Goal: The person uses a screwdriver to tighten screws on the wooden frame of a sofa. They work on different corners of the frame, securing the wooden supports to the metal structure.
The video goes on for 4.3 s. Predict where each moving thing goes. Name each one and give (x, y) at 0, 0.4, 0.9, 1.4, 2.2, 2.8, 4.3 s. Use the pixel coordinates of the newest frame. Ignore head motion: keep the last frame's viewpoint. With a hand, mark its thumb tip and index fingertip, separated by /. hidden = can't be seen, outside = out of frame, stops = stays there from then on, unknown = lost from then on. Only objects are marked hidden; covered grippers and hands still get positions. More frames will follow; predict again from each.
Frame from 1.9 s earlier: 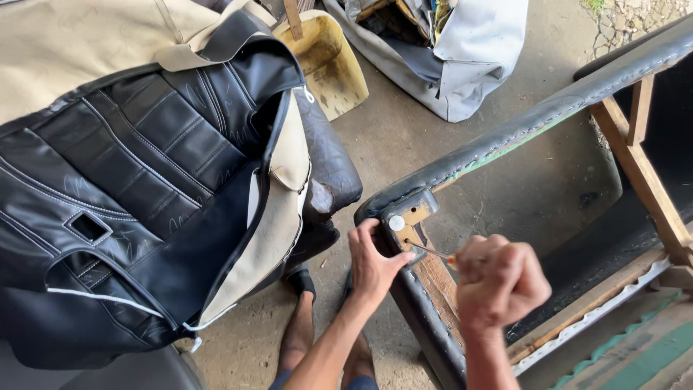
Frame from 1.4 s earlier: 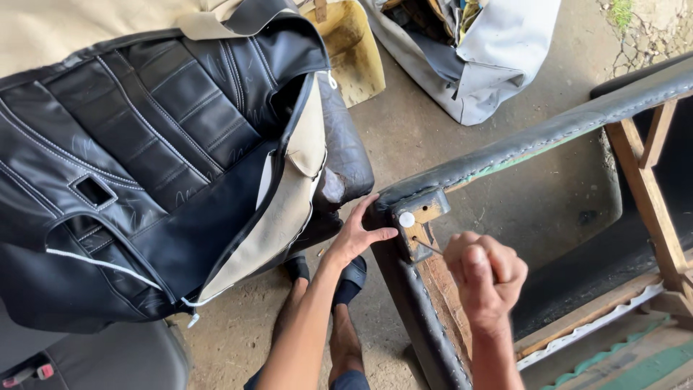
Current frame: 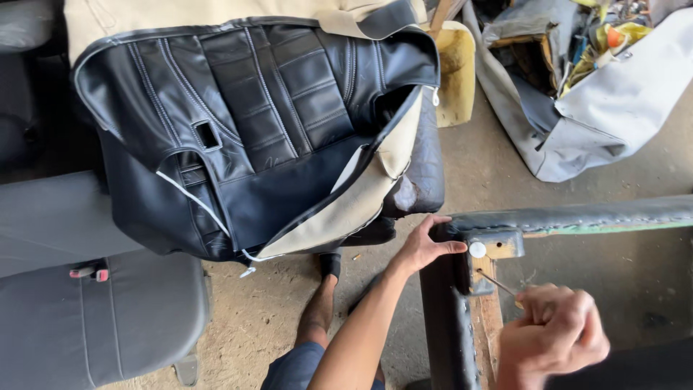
screwdriver with red and clear handle: (518, 296) (539, 292) (525, 270) hidden hidden hidden hidden
left hand: (465, 251)/(450, 220) (469, 249)/(452, 216) (457, 248)/(458, 219) (462, 261)/(473, 252) (451, 250)/(469, 249) (453, 248)/(464, 247) (452, 248)/(462, 250)
right hand: (564, 284)/(544, 298) (590, 297)/(560, 314) (565, 271)/(533, 273) (515, 243)/(523, 248) (460, 275)/(465, 279) (458, 269)/(465, 272) (456, 266)/(460, 269)

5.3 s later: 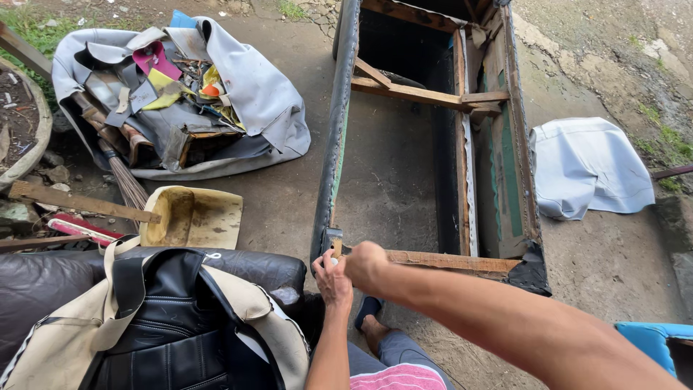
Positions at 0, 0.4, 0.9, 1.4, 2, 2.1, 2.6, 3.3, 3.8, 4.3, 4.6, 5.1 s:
left hand: (341, 269)/(346, 258) (350, 267)/(348, 260) (372, 268)/(359, 245) (357, 264)/(357, 252) (363, 264)/(366, 246) (364, 266)/(365, 263) (359, 263)/(357, 250) (357, 264)/(352, 250) (355, 259)/(353, 251) (353, 266)/(351, 260) (343, 264)/(342, 261) (339, 268)/(339, 263)
right hand: (370, 279)/(369, 275) (360, 267)/(376, 273) (366, 270)/(380, 263) (357, 265)/(375, 271) (370, 266)/(377, 261) (373, 265)/(384, 259) (356, 264)/(364, 257) (357, 263)/(359, 253) (352, 255)/(355, 249) (358, 253)/(361, 252) (350, 256)/(354, 254) (349, 255)/(351, 254)

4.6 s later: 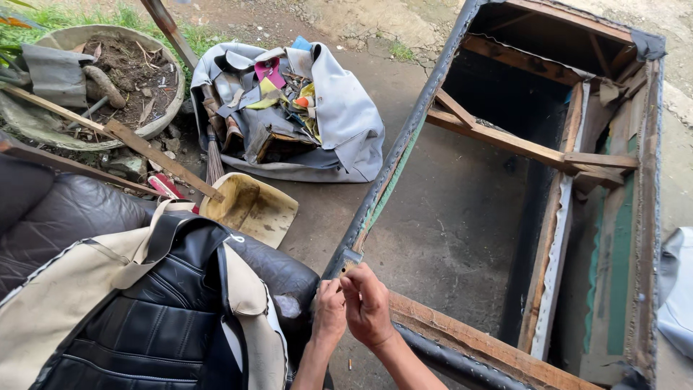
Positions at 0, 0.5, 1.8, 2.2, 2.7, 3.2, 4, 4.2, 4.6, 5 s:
screwdriver with red and clear handle: hidden hidden (335, 302) (325, 302) (327, 305) (327, 296) (324, 312) (336, 305) (337, 284) (342, 268)
right hand: (345, 279)/(349, 278) (347, 280)/(349, 279) (339, 279)/(336, 289) (322, 280)/(325, 289) (330, 282)/(326, 293) (327, 273)/(319, 276) (321, 292)/(321, 302) (327, 280)/(324, 272) (341, 269)/(335, 270) (345, 251)/(343, 260)

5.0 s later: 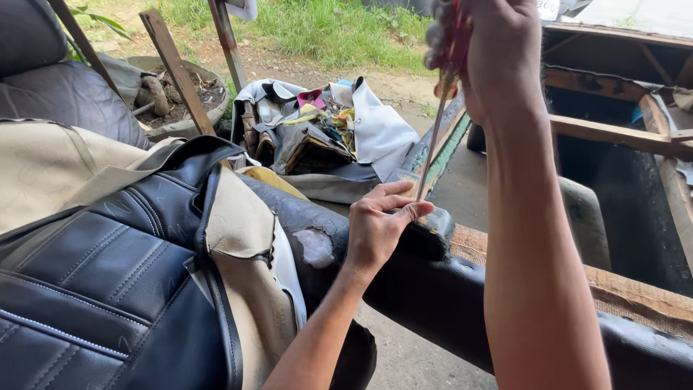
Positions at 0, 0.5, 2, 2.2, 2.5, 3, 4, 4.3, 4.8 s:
screwdriver with red and clear handle: (445, 87) (429, 94) (428, 110) (436, 140) (432, 87) (436, 118) (440, 103) (438, 131) (466, 84)
right hand: outside/(456, 34) outside/(425, 15) outside/(440, 28) outside outside/(433, 7) outside outside/(452, 19) outside (431, 27)/outside

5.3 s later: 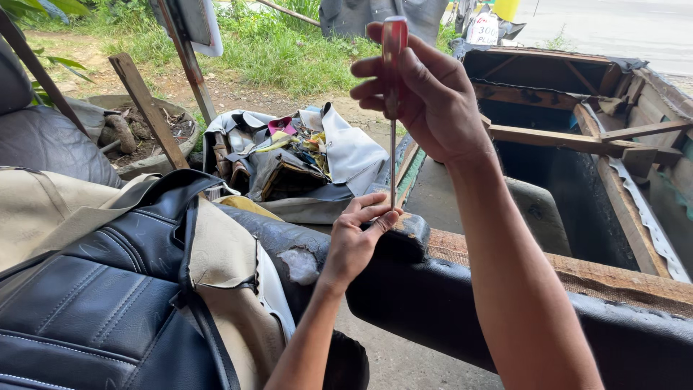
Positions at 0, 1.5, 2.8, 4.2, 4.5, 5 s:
screwdriver with red and clear handle: (393, 114) (398, 107) (401, 106) (407, 104) (404, 104) (427, 81)
left hand: (395, 215)/(396, 204) (396, 215)/(393, 208) (374, 198)/(393, 210) (377, 202)/(392, 211) (377, 202)/(391, 209) (394, 214)/(358, 179)
right hand: (411, 57)/(380, 29) (387, 134)/(391, 126) (397, 138)/(398, 108) (401, 135)/(402, 105) (402, 135)/(398, 105) (414, 109)/(417, 77)

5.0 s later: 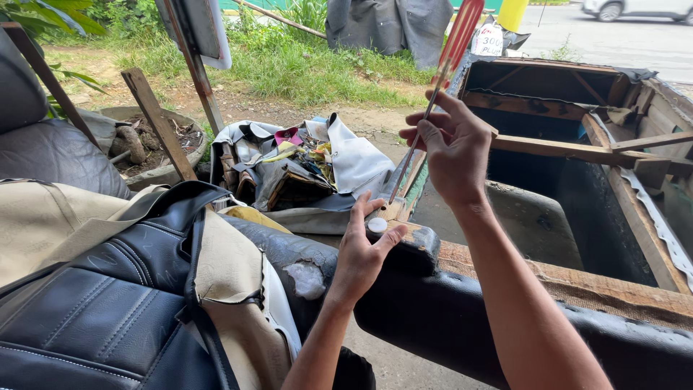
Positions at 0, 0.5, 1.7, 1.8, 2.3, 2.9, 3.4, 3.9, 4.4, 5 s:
screwdriver with red and clear handle: (436, 95) (423, 100) (395, 124) (395, 124) (395, 125) (393, 129) (387, 129) (385, 128) (393, 124) (390, 118)
left hand: (403, 226)/(366, 191) (407, 228)/(363, 191) (404, 230)/(363, 193) (405, 229)/(364, 192) (407, 229)/(368, 193) (386, 202)/(382, 196) (389, 201)/(383, 197) (386, 199)/(380, 196) (390, 206)/(383, 201) (388, 199)/(383, 194)
right hand: (423, 122)/(427, 91) (412, 124)/(416, 98) (383, 158)/(388, 144) (385, 157)/(385, 142) (389, 158)/(386, 142) (387, 165)/(386, 154) (379, 38)/(374, 31) (384, 23)/(397, 67) (396, 24)/(391, 62) (388, 28)/(373, 54)

